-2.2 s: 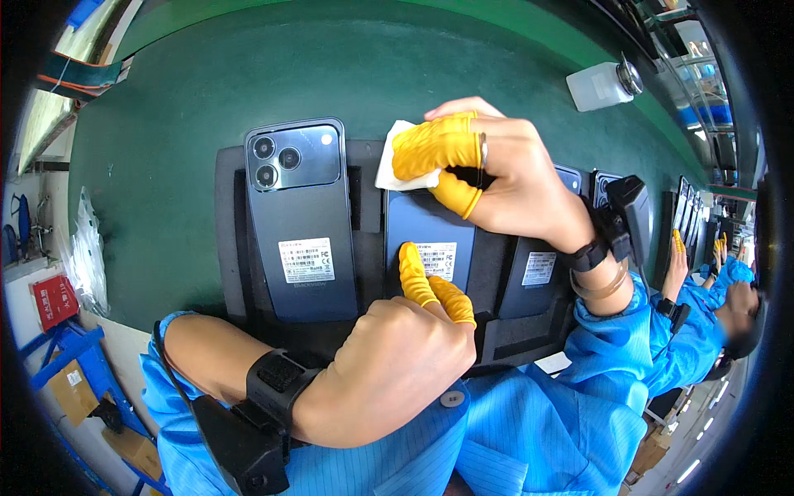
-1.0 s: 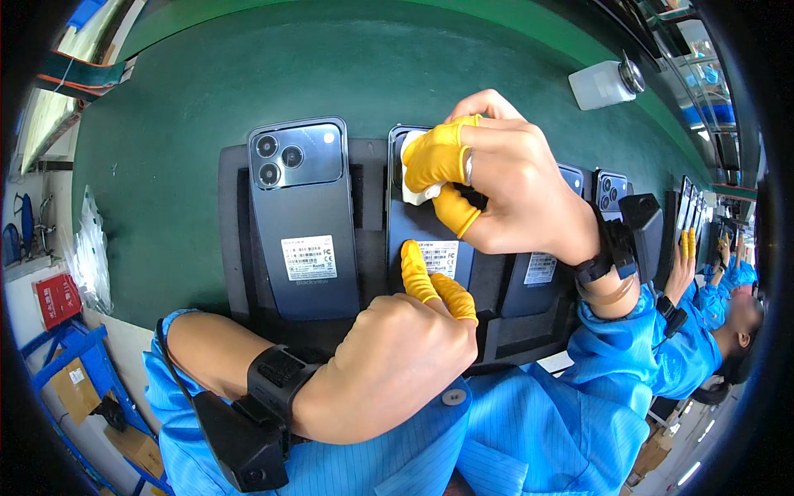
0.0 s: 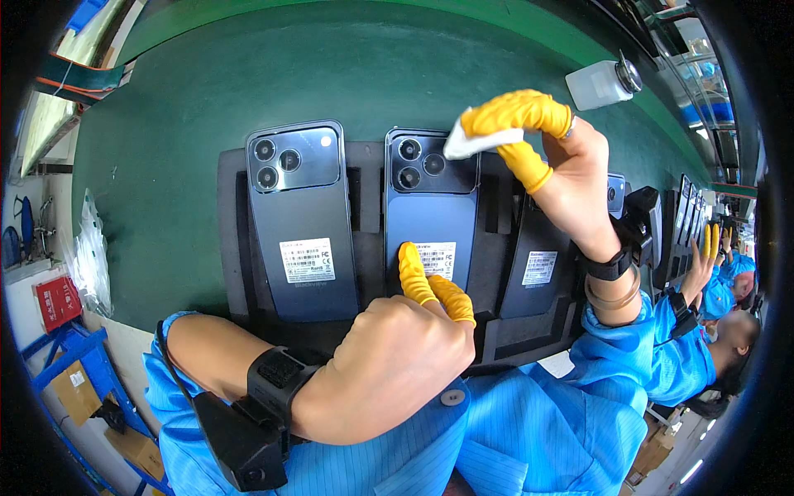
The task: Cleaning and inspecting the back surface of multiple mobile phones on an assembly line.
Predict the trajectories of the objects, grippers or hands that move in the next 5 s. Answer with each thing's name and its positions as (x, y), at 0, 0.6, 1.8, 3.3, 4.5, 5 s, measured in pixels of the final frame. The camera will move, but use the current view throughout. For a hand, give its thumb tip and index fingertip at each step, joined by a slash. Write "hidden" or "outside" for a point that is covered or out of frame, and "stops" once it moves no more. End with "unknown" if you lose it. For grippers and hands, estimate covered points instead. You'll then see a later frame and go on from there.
folded white cleaning wipe: (476, 138) (427, 177) (493, 123) (467, 172) (470, 144) (432, 186)
right hand: (488, 147)/(478, 135) (450, 192)/(435, 183) (510, 128)/(498, 112) (486, 174)/(474, 173) (487, 155)/(472, 144) (455, 218)/(444, 200)

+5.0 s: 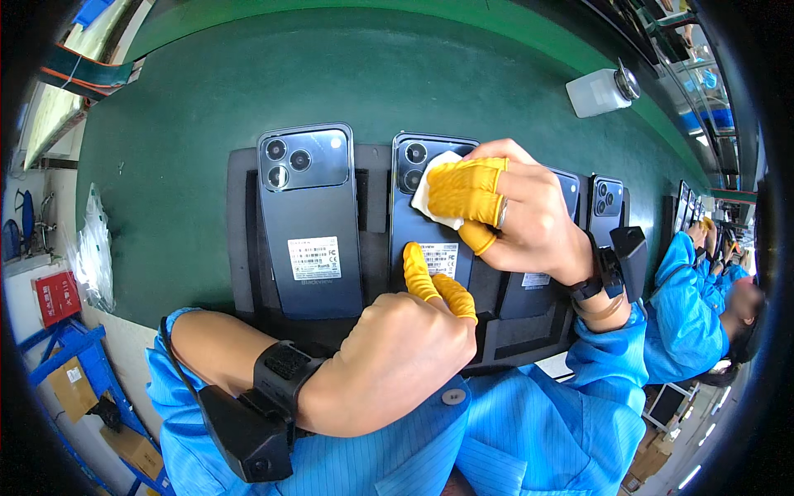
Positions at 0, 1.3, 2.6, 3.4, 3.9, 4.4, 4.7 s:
folded white cleaning wipe: (437, 188) (353, 104) (318, 169) (342, 183) (325, 162) (343, 131) (323, 157)
left hand: (423, 328)/(431, 291) (388, 307)/(387, 253) (401, 319)/(393, 295) (401, 320)/(395, 304) (401, 318)/(398, 280) (401, 319)/(396, 284) (395, 321)/(394, 287)
right hand: (458, 219)/(448, 201) (365, 101)/(349, 94) (365, 209)/(333, 188) (390, 224)/(365, 202) (374, 196)/(329, 178) (382, 161)/(353, 142) (362, 198)/(320, 179)

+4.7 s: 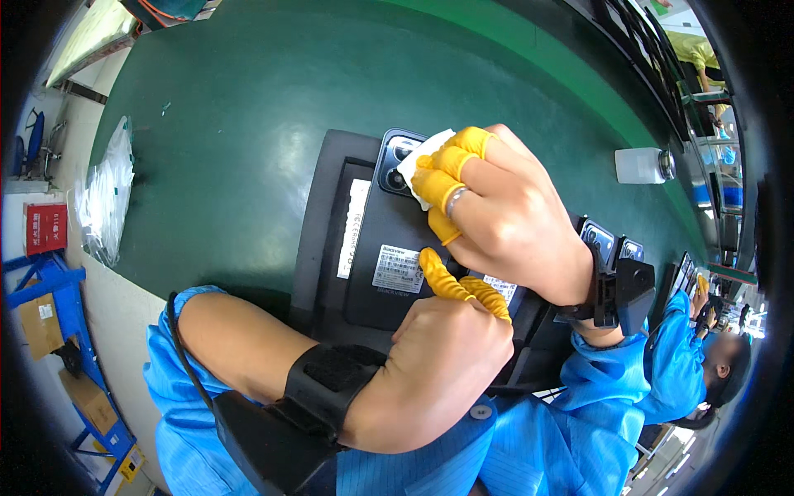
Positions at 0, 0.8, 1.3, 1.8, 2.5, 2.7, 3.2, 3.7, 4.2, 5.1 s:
folded white cleaning wipe: (426, 165) (486, 139) (438, 170) (434, 199) (432, 193) (439, 185) (469, 156) (405, 159) (400, 176) (436, 184)
left hand: (444, 336)/(450, 304) (449, 337)/(458, 292) (448, 337)/(450, 307) (446, 337)/(446, 326) (447, 336)/(451, 309) (450, 335)/(454, 312) (447, 335)/(455, 297) (449, 335)/(457, 298) (449, 336)/(445, 333) (448, 333)/(452, 311)
right hand: (449, 215)/(422, 186) (516, 152)/(498, 140) (471, 215)/(447, 187) (468, 240)/(439, 216) (456, 247)/(441, 216) (462, 240)/(451, 211) (494, 169)/(479, 156) (445, 205)/(410, 179) (433, 240)/(418, 222) (461, 237)/(465, 222)

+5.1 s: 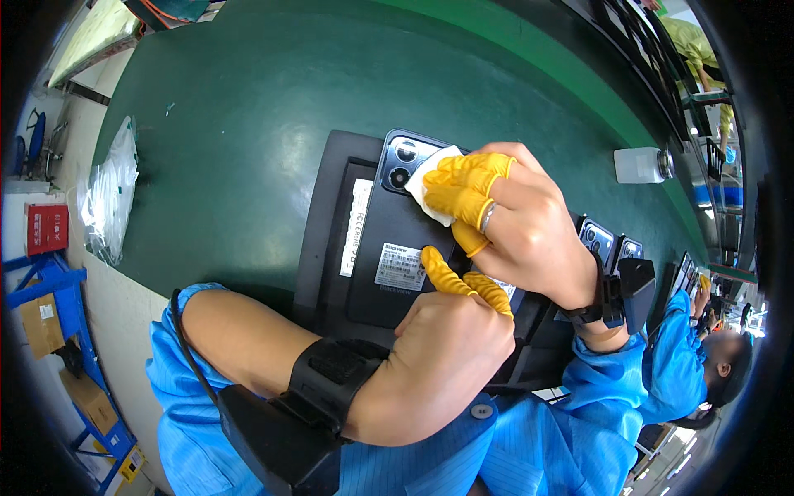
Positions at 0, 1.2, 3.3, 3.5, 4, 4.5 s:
folded white cleaning wipe: (434, 184) (622, 230) (582, 252) (582, 251) (599, 241) (615, 227)
left hand: (447, 331)/(451, 309) (475, 332)/(507, 291) (507, 355)/(527, 329) stops
right hand: (459, 236)/(463, 220) (628, 242)/(629, 225) (576, 280)/(583, 269) (576, 281)/(584, 270) (593, 263)/(600, 250) (618, 241)/(622, 227)

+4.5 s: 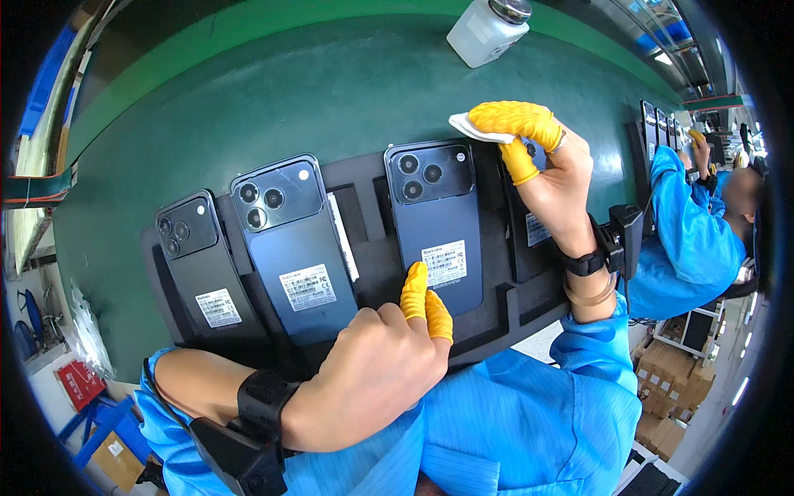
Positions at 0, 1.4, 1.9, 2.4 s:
folded white cleaning wipe: (479, 128) (441, 200) (415, 195) (446, 195)
right hand: (500, 140)/(484, 122) (466, 205)/(452, 206) (441, 214)/(432, 212) (474, 205)/(459, 203)

